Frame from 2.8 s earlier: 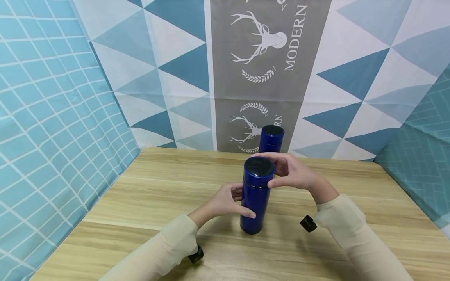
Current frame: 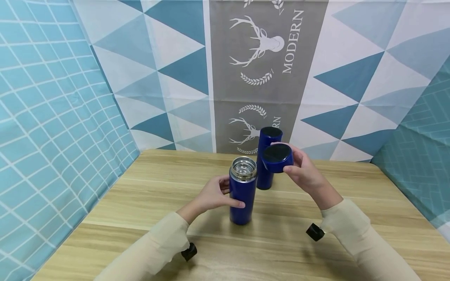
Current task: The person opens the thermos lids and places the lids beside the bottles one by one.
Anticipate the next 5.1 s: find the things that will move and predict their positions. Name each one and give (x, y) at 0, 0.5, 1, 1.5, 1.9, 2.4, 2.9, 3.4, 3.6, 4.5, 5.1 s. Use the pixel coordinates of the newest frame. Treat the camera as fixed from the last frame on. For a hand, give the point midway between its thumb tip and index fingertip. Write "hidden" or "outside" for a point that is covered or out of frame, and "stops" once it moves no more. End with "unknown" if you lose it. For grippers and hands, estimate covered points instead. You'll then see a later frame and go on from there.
blue thermos bottle: (242, 195) (230, 184) (217, 179) (204, 177) (198, 175) (192, 171) (189, 167) stops
blue thermos lid with black top: (278, 158) (283, 163) (285, 172) (288, 177) (291, 181) (294, 185) (295, 190) (300, 198) (300, 199) (303, 202) (303, 203)
left hand: (240, 192) (227, 181) (213, 178) (200, 175) (192, 173) (187, 169) (182, 163) (181, 163) (181, 163) (179, 166) (180, 172)
right hand: (275, 156) (280, 163) (280, 172) (285, 177) (287, 180) (289, 184) (289, 191) (294, 198) (294, 200) (296, 204) (296, 204)

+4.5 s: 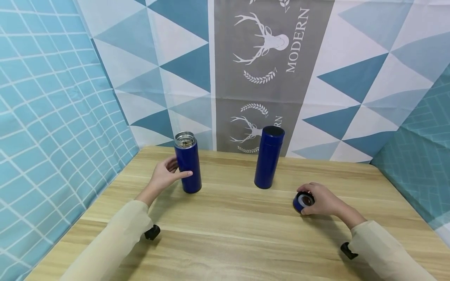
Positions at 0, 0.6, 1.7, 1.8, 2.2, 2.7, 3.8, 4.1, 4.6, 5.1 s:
left hand: (180, 164) (181, 170) (188, 193) (190, 194) (205, 187) (222, 181) (250, 167) (256, 166) (263, 164) (265, 162)
right hand: (297, 204) (297, 203) (296, 203) (296, 204) (296, 204) (297, 204) (296, 202) (298, 199) (294, 180) (290, 156)

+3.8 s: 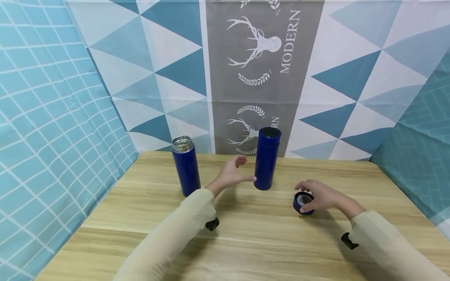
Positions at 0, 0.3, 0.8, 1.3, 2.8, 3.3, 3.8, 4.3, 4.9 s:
blue thermos bottle: (266, 165) (266, 165) (266, 166) (266, 166) (260, 180) (258, 189) (253, 200) (249, 204) (250, 206)
blue thermos lid with black top: (269, 137) (269, 137) (269, 137) (269, 137) (266, 148) (263, 153) (260, 165) (254, 170) (252, 172)
left hand: (248, 168) (254, 168) (261, 165) (263, 163) (258, 177) (256, 185) (251, 195) (248, 200) (247, 204)
right hand: (295, 202) (296, 199) (292, 180) (286, 157) (262, 150) (256, 154) (252, 166) (246, 171) (244, 174)

